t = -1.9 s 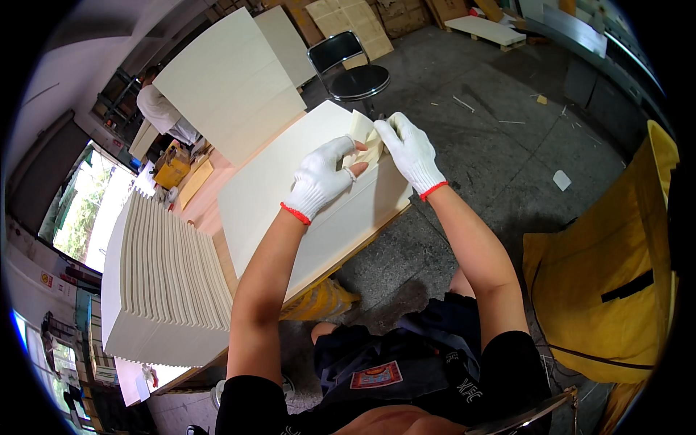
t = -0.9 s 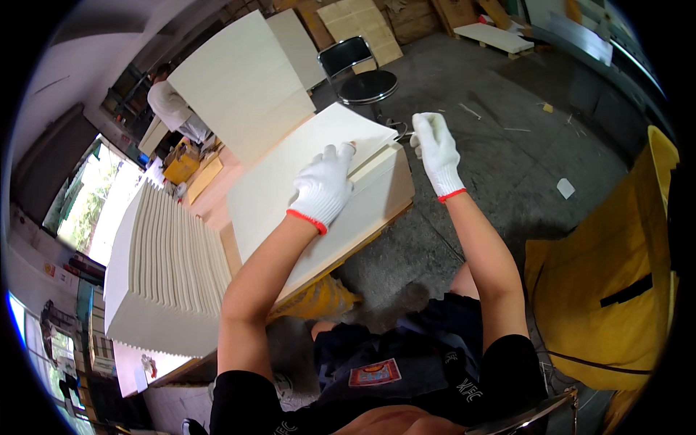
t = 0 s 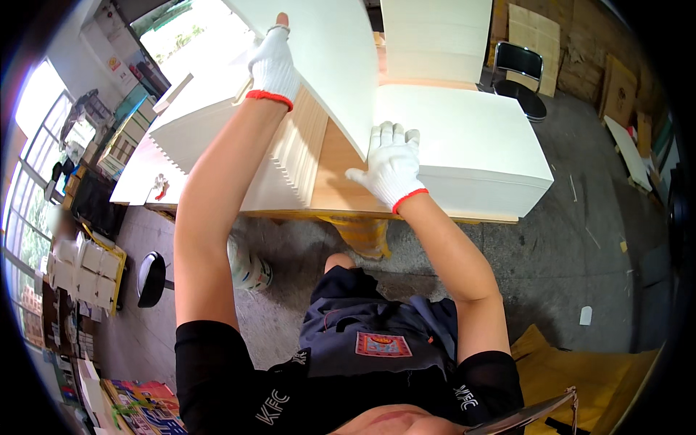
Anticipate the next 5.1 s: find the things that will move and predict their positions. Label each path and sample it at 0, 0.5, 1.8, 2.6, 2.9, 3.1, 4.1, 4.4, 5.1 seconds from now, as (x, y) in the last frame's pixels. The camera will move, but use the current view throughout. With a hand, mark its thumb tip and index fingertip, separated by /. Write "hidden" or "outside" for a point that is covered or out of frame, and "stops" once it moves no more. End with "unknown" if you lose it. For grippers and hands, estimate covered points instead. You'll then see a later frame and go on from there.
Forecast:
batch of white paper sheets: (326, 60) (325, 24) (217, 76) (216, 79) (217, 78) (218, 77) (231, 64) (227, 65) (235, 62)
left hand: (284, 15)/(283, 22) outside (169, 111)/(172, 110) (168, 128)/(167, 120) (166, 130)/(166, 122) (166, 130)/(165, 124) (175, 114)/(176, 107) (177, 114)/(176, 108) (158, 109)/(153, 114)
right hand: (351, 172)/(382, 127) (353, 133)/(398, 82) (235, 67)/(271, 55) (241, 97)/(248, 82) (240, 99)/(246, 84) (242, 100)/(243, 86) (268, 77)/(260, 68) (273, 77)/(260, 66) (249, 128)/(243, 114)

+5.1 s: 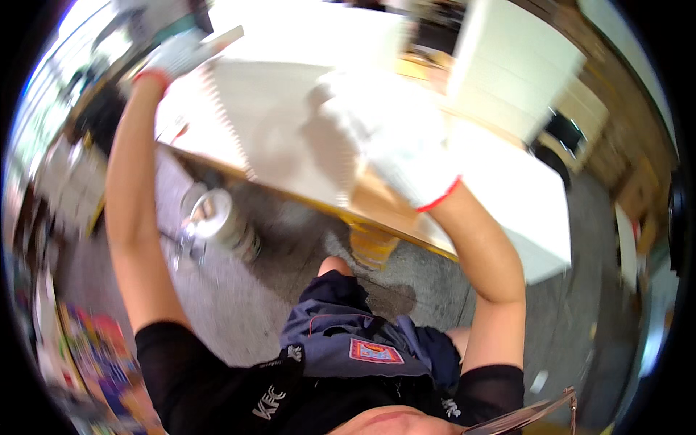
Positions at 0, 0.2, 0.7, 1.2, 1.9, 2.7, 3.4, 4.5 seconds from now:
left hand: (206, 43)/(196, 47) outside (530, 208)/(537, 205) (541, 220)/(546, 217) (540, 234)/(548, 222) (540, 234)/(546, 223) (541, 230)/(548, 224) (540, 238)/(546, 225)
right hand: (340, 114)/(336, 92) (454, 184)/(463, 157) (559, 238)/(564, 246) (574, 229)/(560, 237) stops

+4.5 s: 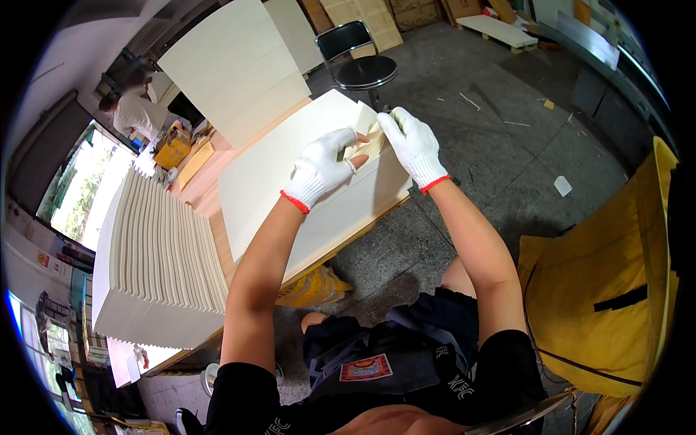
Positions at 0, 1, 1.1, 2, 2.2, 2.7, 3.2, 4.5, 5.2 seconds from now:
batch of white paper sheets: (294, 165) (294, 166) (294, 166) (294, 164) (295, 164) (294, 164) (295, 167) (174, 176) (204, 7)
left hand: (365, 160)/(361, 142) (365, 160)/(360, 141) (362, 159)/(359, 140) (355, 151)/(361, 137) (363, 157)/(360, 137) (358, 151)/(362, 139) (356, 159)/(371, 132) (112, 173)/(116, 178) (137, 145)/(78, 104)
right hand: (381, 115)/(391, 127) (381, 115)/(390, 128) (380, 116)/(390, 129) (384, 113)/(392, 127) (385, 114)/(391, 127) (384, 115)/(391, 129) (396, 113)/(401, 125) (248, 266)/(241, 213) (242, 93)/(249, 46)

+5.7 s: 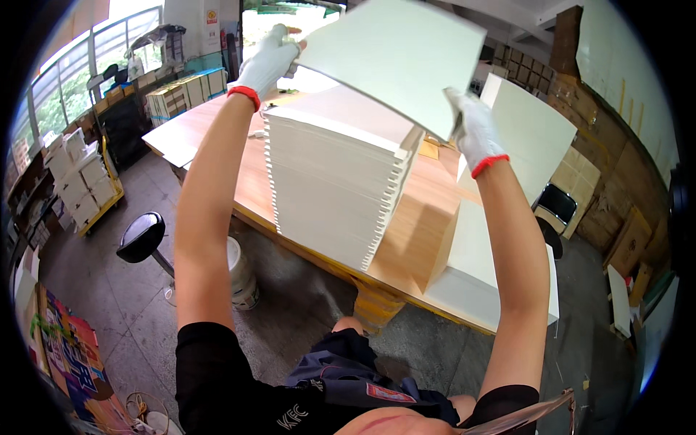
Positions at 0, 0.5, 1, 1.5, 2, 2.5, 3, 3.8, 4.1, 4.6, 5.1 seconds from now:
batch of white paper sheets: (394, 60) (355, 109) (356, 111) (357, 112) (355, 108) (360, 98) stops
left hand: (308, 47)/(301, 38) (278, 117)/(279, 109) (271, 121)/(273, 112) (272, 120)/(273, 113) (269, 111)/(267, 96) (477, 249)/(491, 251) (532, 286)/(539, 283) (536, 294)/(544, 282) (530, 299)/(537, 287) (536, 290)/(543, 286) (535, 290)/(542, 286)
right hand: (449, 91)/(446, 90) (395, 145)/(402, 132) (392, 153)/(391, 140) (391, 154)/(391, 140) (382, 168)/(391, 140) (538, 298)/(554, 298) (555, 282)/(554, 291) (561, 291)/(552, 294) stops

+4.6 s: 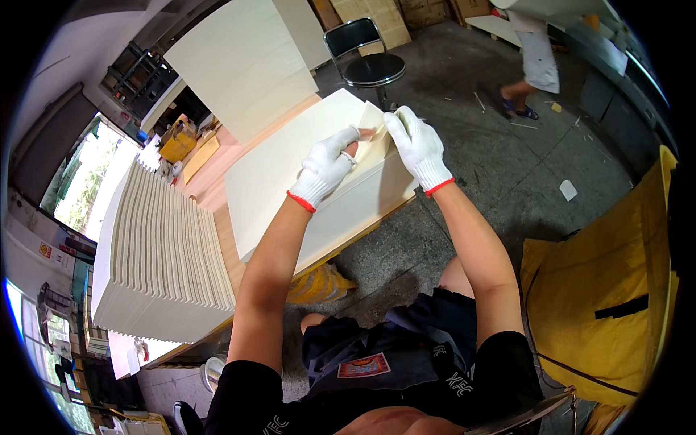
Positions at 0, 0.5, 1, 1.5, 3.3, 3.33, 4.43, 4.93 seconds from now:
left hand: (362, 148)/(367, 133) (361, 149)/(366, 135) (366, 155)/(366, 140) (371, 159)/(368, 141) (370, 154)/(370, 140) (370, 155)/(369, 140) (369, 155)/(369, 139) (360, 163)/(374, 134)
right hand: (388, 116)/(394, 124) (387, 117)/(393, 125) (387, 116)/(394, 124) (387, 117)/(394, 125) (392, 115)/(399, 127) (392, 115)/(399, 127) (390, 118)/(397, 129) (406, 112)/(409, 121)

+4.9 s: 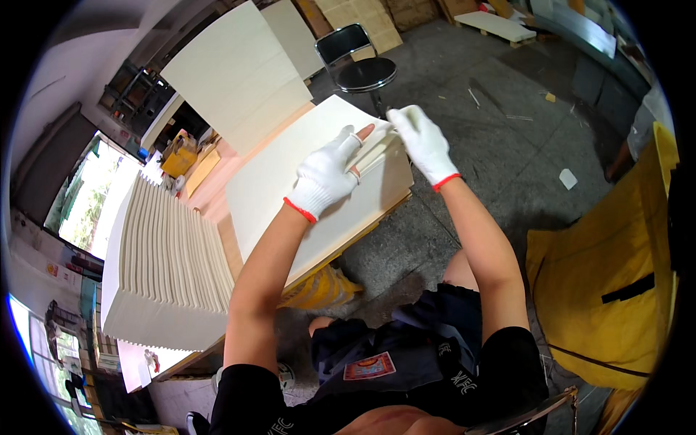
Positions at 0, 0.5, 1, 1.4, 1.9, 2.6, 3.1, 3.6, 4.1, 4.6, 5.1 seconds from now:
batch of white paper sheets: (300, 172) (240, 142) (181, 185) (141, 172) (200, 66) (124, 245) (120, 254) (120, 253) (120, 256) (117, 247) (117, 247)
left hand: (356, 164)/(367, 135) (222, 135)/(218, 138) (135, 199)/(132, 194) (134, 188)/(138, 192) (101, 222)/(56, 200) (103, 300)/(102, 296) (109, 316)/(107, 307) (112, 318)/(109, 311) (113, 319)/(110, 313) (90, 313)/(80, 304) (332, 178)/(339, 161)
right hand: (396, 112)/(401, 121) (281, 200)/(293, 180) (257, 272)/(252, 223) (221, 240)/(206, 187) (229, 94)/(234, 53) (119, 235)/(132, 208) (124, 275)/(127, 260) (127, 276)/(127, 265) (129, 279)/(129, 268) (243, 247)/(224, 221) (385, 140)/(405, 128)

